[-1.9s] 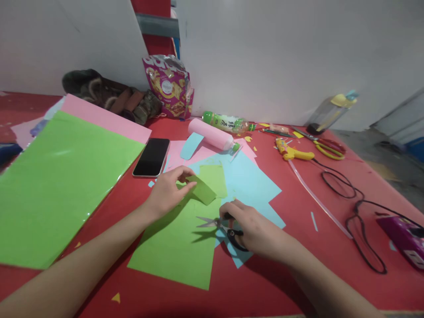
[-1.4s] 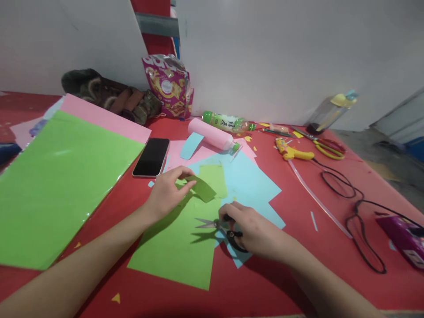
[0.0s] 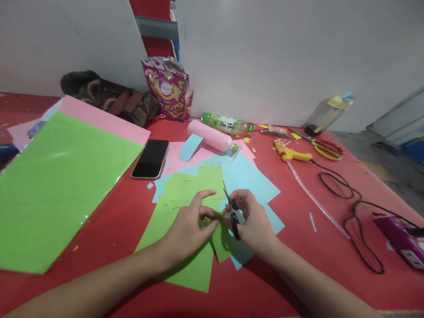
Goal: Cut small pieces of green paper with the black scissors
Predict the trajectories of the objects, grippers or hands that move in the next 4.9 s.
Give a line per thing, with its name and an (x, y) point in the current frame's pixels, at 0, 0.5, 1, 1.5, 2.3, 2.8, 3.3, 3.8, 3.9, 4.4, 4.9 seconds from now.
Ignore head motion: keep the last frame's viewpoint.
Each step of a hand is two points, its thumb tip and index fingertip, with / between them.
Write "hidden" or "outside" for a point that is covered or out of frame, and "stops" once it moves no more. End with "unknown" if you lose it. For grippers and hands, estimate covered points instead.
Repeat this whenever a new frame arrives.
black scissors: (231, 210) (230, 211) (230, 208) (234, 206) (227, 213) (235, 202) (244, 198) (222, 217) (221, 218) stops
green paper strip: (221, 239) (216, 242) (213, 243) (212, 242) (222, 254) (223, 219) (225, 200) (206, 172) (207, 172) (217, 182) (219, 183)
left hand: (216, 219)/(217, 195) (216, 220)/(218, 201) (216, 222)/(219, 205) (218, 219)/(222, 221) (213, 225)/(217, 233) (212, 213)/(210, 217) (209, 210)/(207, 213) (196, 184)/(191, 188) (196, 186)/(192, 190) (206, 198)/(202, 204) (207, 199)/(203, 206)
right hand: (226, 218)/(230, 201) (224, 219)/(228, 202) (222, 221)/(228, 201) (221, 218)/(231, 199) (218, 228)/(224, 206) (226, 214)/(231, 195) (232, 201)/(242, 187) (217, 224)/(220, 220) (215, 226)/(219, 221) (211, 229)/(217, 223) (210, 228)/(218, 222)

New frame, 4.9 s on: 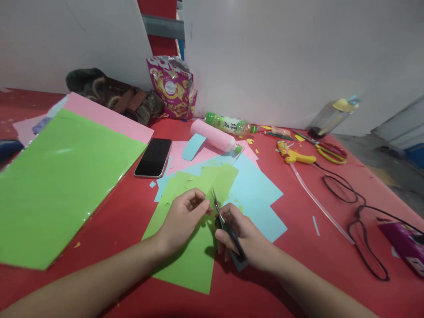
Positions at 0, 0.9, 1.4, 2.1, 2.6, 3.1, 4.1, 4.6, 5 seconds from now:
black scissors: (223, 221) (221, 223) (219, 225) (223, 219) (258, 200) (253, 193) (234, 208) (230, 207) (237, 203)
green paper strip: (223, 184) (229, 189) (226, 204) (220, 203) (220, 203) (220, 203) (220, 203) (220, 203) hidden
small green paper piece: hidden hidden hidden (200, 198) (205, 201) (213, 208) (222, 216) (217, 201) (225, 186)
left hand: (210, 199)/(206, 207) (206, 201)/(200, 201) (199, 202)/(195, 204) (199, 198)/(196, 199) (203, 204)/(200, 204) (210, 211)/(208, 213) (219, 219)/(218, 228) (214, 198)/(212, 210) (222, 180)/(219, 188)
right hand: (213, 229)/(220, 224) (209, 236)/(219, 223) (209, 243)/(216, 227) (223, 227)/(219, 226) (271, 213)/(245, 201) (238, 203)/(249, 191) (220, 221)/(231, 204) (228, 219)/(225, 204) (246, 219)/(227, 199)

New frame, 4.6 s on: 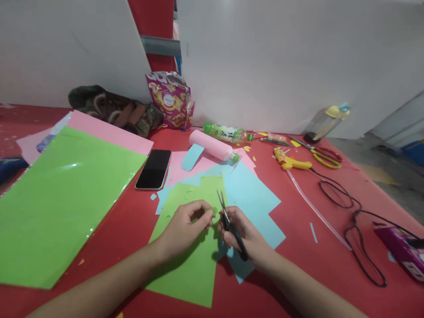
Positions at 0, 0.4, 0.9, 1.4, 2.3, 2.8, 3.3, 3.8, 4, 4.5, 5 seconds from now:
black scissors: (227, 221) (233, 218) (235, 215) stops
small green paper piece: (215, 215) (223, 200) stops
left hand: (213, 212)/(210, 223) (219, 194)/(217, 202) (226, 200)/(226, 210) (225, 199)/(224, 209) (226, 198)/(222, 210) (225, 199)/(222, 211) (226, 199)/(222, 211) (226, 200)/(223, 212) (224, 201)/(222, 211) stops
right hand: (226, 234)/(223, 217) (241, 235)/(225, 213) (240, 225)/(228, 214) (243, 227)/(230, 219) (244, 227)/(230, 220) (241, 228)/(229, 219) (241, 229)/(227, 216) stops

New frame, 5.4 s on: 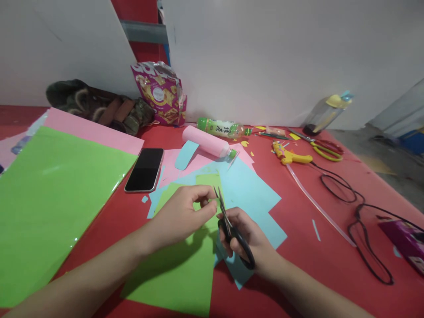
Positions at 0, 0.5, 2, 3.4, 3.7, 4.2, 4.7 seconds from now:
black scissors: (226, 219) (223, 222) (247, 209) (229, 222) (228, 224) (230, 221) (229, 220)
small green paper piece: (218, 201) (213, 205) (225, 223) (219, 201) (221, 206) (222, 204) (221, 202)
left hand: (214, 202)/(210, 213) (208, 204)/(202, 214) (218, 219)/(217, 231) (215, 200)/(210, 207) (218, 205)/(215, 213) stops
right hand: (234, 242)/(222, 223) (229, 246)/(219, 225) (226, 225)/(238, 208) (231, 236)/(221, 225) (231, 240)/(223, 226) stops

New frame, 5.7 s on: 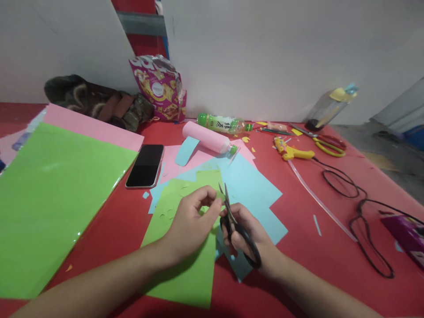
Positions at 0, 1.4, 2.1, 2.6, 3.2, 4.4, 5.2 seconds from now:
black scissors: (230, 215) (231, 216) (229, 218) (227, 221) (225, 223) stops
small green paper piece: (222, 197) (222, 196) (221, 197) (217, 197) (212, 199) (209, 194) (206, 193)
left hand: (220, 199)/(216, 211) (219, 199)/(215, 209) (217, 199)/(211, 207) (214, 200)/(209, 208) (208, 202)/(202, 207) (203, 196)/(201, 200) (202, 188)/(198, 194)
right hand: (235, 233)/(225, 219) (234, 236)/(224, 221) (233, 239)/(224, 223) (229, 243)/(222, 226) (226, 248)/(220, 227) (226, 248)/(220, 228) (223, 253)/(220, 230)

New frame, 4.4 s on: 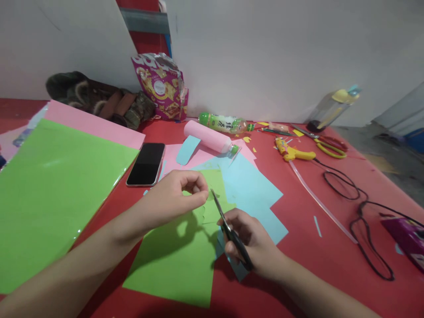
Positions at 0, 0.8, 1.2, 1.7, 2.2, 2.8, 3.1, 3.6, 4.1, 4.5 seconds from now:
black scissors: (226, 224) (225, 226) (225, 224) (243, 209) (249, 206) (251, 205) (250, 206) (247, 208) (244, 213) (240, 210)
small green paper piece: (210, 193) (208, 192) (207, 192) (219, 203) (229, 215) (229, 218) (229, 220) (228, 222) (227, 225) (222, 202)
left hand: (205, 195)/(202, 199) (203, 188)/(199, 193) (203, 187)/(199, 192) (217, 201)/(213, 206) (227, 214)/(226, 221) (221, 212)/(224, 220) (220, 220)/(223, 228) (218, 221)/(223, 231) (220, 225)/(221, 234) (219, 200)/(216, 207)
right hand: (227, 248)/(221, 228) (224, 252)/(221, 229) (226, 248)/(221, 228) (231, 226)/(232, 210) (229, 217)/(240, 206) (232, 217)/(241, 205) (231, 218)/(239, 206) (230, 220)/(239, 208) (229, 222)/(237, 210) (228, 218)/(232, 206)

